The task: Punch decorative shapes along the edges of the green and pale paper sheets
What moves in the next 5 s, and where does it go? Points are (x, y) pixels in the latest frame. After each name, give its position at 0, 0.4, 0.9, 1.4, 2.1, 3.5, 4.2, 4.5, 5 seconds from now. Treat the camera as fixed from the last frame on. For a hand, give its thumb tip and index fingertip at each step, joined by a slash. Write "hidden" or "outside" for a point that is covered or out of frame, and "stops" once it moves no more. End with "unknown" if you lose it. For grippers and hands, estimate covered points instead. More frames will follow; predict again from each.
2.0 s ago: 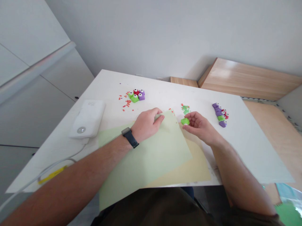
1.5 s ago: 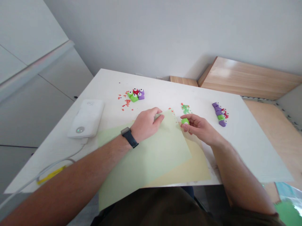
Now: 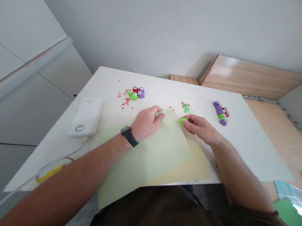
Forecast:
right hand: (183, 122)/(181, 124) (182, 123)/(180, 123) (182, 123)/(180, 123) (183, 122)/(180, 125) (181, 124)/(178, 124) (178, 129)/(176, 125) stops

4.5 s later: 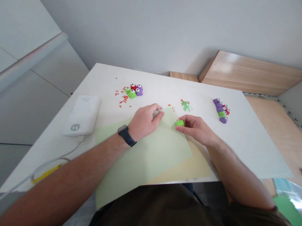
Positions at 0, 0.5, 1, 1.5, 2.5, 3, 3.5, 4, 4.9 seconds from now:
green monster paper punch: (180, 124) (180, 123) (179, 123) (179, 123) (179, 123) (190, 112) (198, 106) (187, 110) (234, 104)
right hand: (176, 128)/(176, 124) (176, 128)/(177, 125) (175, 128)/(177, 125) (174, 128)/(177, 125) (175, 127)/(176, 124) (186, 115)/(187, 113) (193, 109)/(195, 103) (186, 110)/(186, 111) (230, 107)/(236, 101)

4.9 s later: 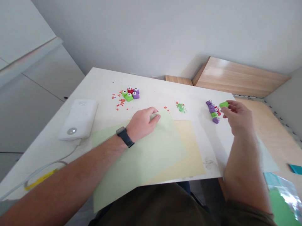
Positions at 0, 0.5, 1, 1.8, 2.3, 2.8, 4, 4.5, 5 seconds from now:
green monster paper punch: (224, 105) (222, 121) stops
purple monster paper punch: (136, 95) (136, 95) (136, 95) (137, 96) (146, 87) (182, 107) (180, 123) (179, 124) (176, 127)
right hand: (221, 108)/(226, 103) (221, 122)/(222, 118) unknown

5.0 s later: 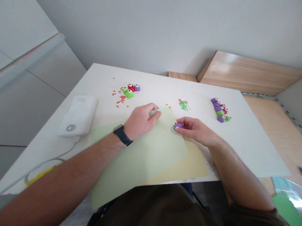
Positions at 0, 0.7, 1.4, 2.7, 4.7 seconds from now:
purple monster paper punch: (178, 126) (178, 126) (179, 126) (178, 125) (192, 106)
right hand: (176, 130)/(174, 126) (175, 131)/(175, 125) (176, 130)/(176, 129) (175, 130)/(177, 127) (189, 110)/(190, 102)

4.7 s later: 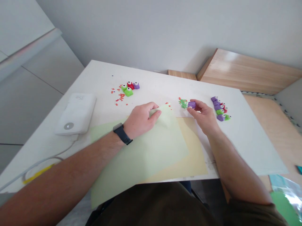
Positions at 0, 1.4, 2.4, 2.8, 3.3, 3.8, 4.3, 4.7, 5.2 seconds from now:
right hand: (189, 109)/(190, 101) (193, 109)/(194, 101) (195, 108)/(196, 103) (193, 110)/(193, 108) (192, 112)/(193, 108) (194, 111)/(196, 106) (194, 113)/(194, 105) stops

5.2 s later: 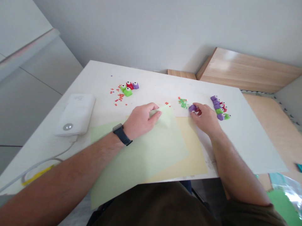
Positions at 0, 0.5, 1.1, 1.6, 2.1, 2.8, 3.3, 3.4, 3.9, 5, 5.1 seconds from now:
purple monster paper punch: (193, 109) (196, 106) (195, 103) (195, 105) (203, 107) (221, 117) (222, 127) (222, 124) hidden (222, 124) (222, 124)
purple monster paper punch: (136, 86) (136, 86) (136, 86) (136, 86) (136, 86) (136, 86) (136, 86) (136, 86) (136, 86) (141, 86) (144, 81)
right hand: (194, 112)/(193, 104) (194, 111)/(195, 103) (196, 106)/(192, 103) (198, 106)/(192, 104) (206, 104)/(198, 106) (222, 113)/(220, 117) (222, 125)/(225, 124) (221, 124)/(226, 122) (209, 113)/(215, 108) (142, 86)/(143, 83) (146, 82)/(147, 80)

